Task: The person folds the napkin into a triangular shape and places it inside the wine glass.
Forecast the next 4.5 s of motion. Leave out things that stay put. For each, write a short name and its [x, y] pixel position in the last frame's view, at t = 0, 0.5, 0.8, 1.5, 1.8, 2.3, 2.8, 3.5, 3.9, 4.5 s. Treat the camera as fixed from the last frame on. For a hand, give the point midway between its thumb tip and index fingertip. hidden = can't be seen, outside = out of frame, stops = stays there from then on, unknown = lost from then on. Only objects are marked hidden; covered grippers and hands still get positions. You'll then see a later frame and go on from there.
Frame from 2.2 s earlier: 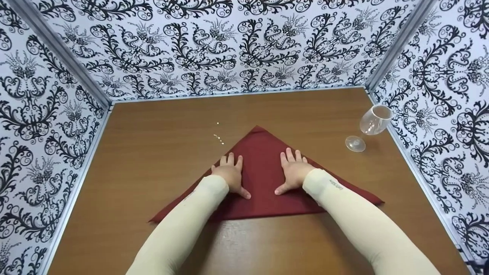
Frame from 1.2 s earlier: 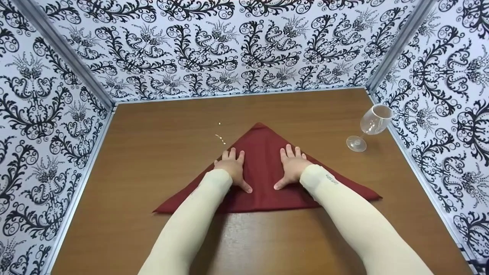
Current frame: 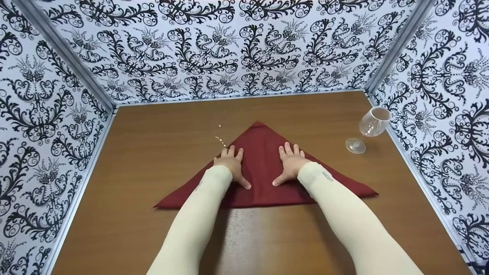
dark red cloth napkin: hidden [261, 169] [262, 170] [260, 163] [260, 161] [259, 160] [259, 159] [259, 157] [259, 157] [259, 152]

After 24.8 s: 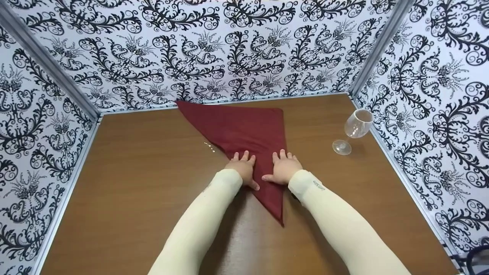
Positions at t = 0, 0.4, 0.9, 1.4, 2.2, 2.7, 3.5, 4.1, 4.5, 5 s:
dark red cloth napkin: [252, 141] [253, 142] [253, 143] [253, 143] [254, 145] [253, 147] [254, 154] stops
left hand: [259, 174] [268, 182] [266, 182] [263, 181] [262, 179] [257, 184] [250, 175] [249, 175] unknown
right hand: [271, 167] [268, 166] [268, 166] [267, 166] [269, 163] [271, 160] [275, 159] [277, 163] [278, 160] [278, 165]

